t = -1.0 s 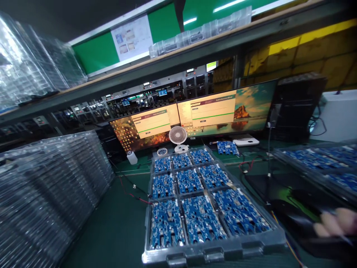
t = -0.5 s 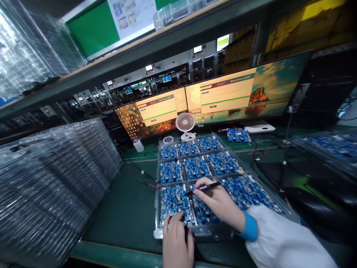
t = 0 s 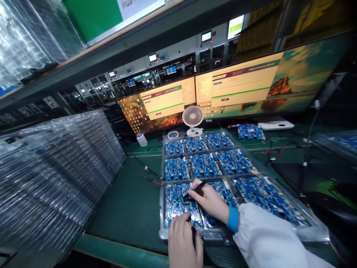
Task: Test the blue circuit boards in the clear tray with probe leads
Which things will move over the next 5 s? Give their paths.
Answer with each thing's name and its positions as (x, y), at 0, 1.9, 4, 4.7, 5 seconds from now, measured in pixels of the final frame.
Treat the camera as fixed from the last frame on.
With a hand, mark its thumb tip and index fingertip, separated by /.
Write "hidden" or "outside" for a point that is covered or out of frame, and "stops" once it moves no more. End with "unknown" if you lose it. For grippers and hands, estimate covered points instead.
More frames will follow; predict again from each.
black marker pen: (194, 191) hidden outside outside outside
clear tray of blue circuit boards: (208, 177) (205, 176) (215, 180) (226, 181) (229, 183)
left hand: (190, 231)/(194, 225) (165, 185)/(164, 182) (166, 199)/(159, 194) (162, 200)/(157, 192) (159, 198)/(155, 190)

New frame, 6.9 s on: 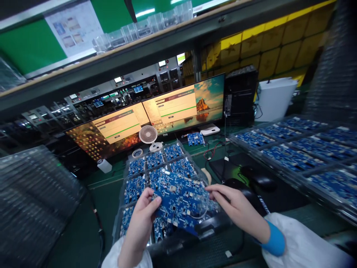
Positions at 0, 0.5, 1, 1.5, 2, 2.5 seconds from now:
blue circuit board: (182, 199) (184, 231) (199, 217) (196, 224) (197, 204) hidden
left hand: (160, 195)/(154, 196) (149, 210)/(160, 218) unknown
right hand: (213, 191)/(203, 188) (199, 212)/(192, 206) (213, 214)/(200, 191) (202, 219)/(205, 206) (210, 205)/(211, 201) (220, 197)/(217, 189)

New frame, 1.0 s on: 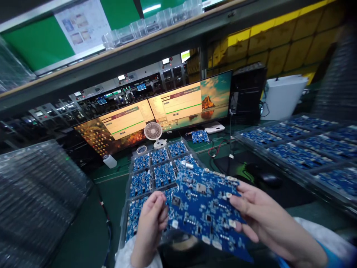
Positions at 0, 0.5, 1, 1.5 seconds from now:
blue circuit board: (208, 208) (204, 215) (204, 197) hidden
right hand: (224, 203)/(208, 184) (211, 209)/(212, 199) (218, 198)/(217, 195) (226, 192)/(223, 185)

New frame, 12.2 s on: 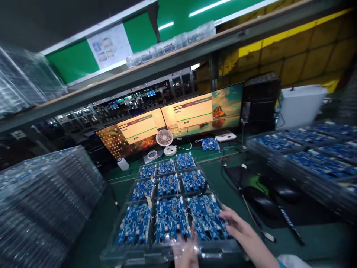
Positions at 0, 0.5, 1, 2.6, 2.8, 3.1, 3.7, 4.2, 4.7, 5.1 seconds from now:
clear tray of blue circuit boards: (169, 199) (176, 196) stops
blue circuit board: (168, 185) (168, 185) (168, 185) (177, 212) (185, 208) (194, 193) (191, 198) (169, 180) (174, 185) (175, 181)
right hand: (224, 222)/(218, 216) (227, 209)/(222, 204) (224, 213)/(219, 208) (200, 202)/(187, 193) (205, 197)/(193, 189) (209, 183)/(204, 178) (207, 192)/(203, 188) unknown

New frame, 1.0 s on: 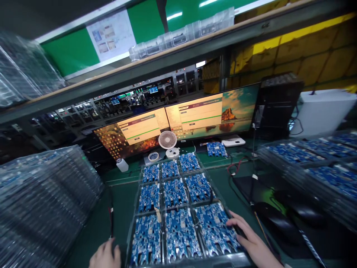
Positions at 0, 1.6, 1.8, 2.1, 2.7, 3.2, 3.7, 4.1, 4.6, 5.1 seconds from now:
black marker pen: (310, 247) (310, 247) (310, 247) (310, 247) (310, 247) (310, 247) (310, 247) (310, 247) (310, 247) (311, 238)
blue circuit board: (175, 192) (187, 248) (197, 243) (205, 217) (200, 219) (172, 188) (177, 193) stops
red, black and yellow probe leads: (257, 214) (257, 214) (257, 214) (257, 214) (257, 214) (257, 214) (257, 214) (257, 214) (252, 217) (229, 200)
right hand: (234, 233)/(227, 225) (218, 238)/(196, 216) (224, 231)/(203, 210) (225, 207)/(214, 193) (218, 212)/(211, 202) unknown

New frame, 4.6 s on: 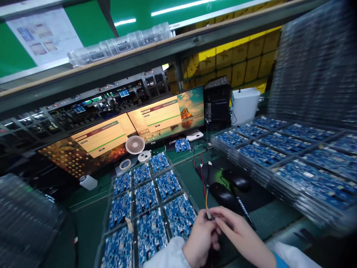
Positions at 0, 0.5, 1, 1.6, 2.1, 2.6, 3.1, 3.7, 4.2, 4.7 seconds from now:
black marker pen: (245, 211) (242, 201) (211, 180) (186, 174) (182, 177) (181, 180) (181, 178) (183, 167) (178, 160) (177, 161)
red, black and yellow probe leads: (206, 198) (190, 188) (168, 184) (165, 189) (170, 183) (171, 183) (168, 179) (156, 177) (162, 176) (163, 177)
left hand: (219, 222)/(214, 213) (194, 197)/(190, 203) (167, 198)/(162, 205) (166, 217)/(163, 217) (161, 172)/(158, 164) (164, 167)/(161, 159) (168, 191)/(170, 184) (146, 184)/(149, 181) (139, 186)/(144, 187) (141, 173)/(143, 171)
right hand: (217, 215)/(209, 212) (250, 209)/(240, 204) (211, 191)/(205, 186) (185, 186)/(183, 184) (183, 187)/(180, 189) (184, 191)/(180, 190) (185, 190)/(180, 189) (183, 176)/(183, 177) (180, 168)/(179, 169) (179, 169)/(178, 170)

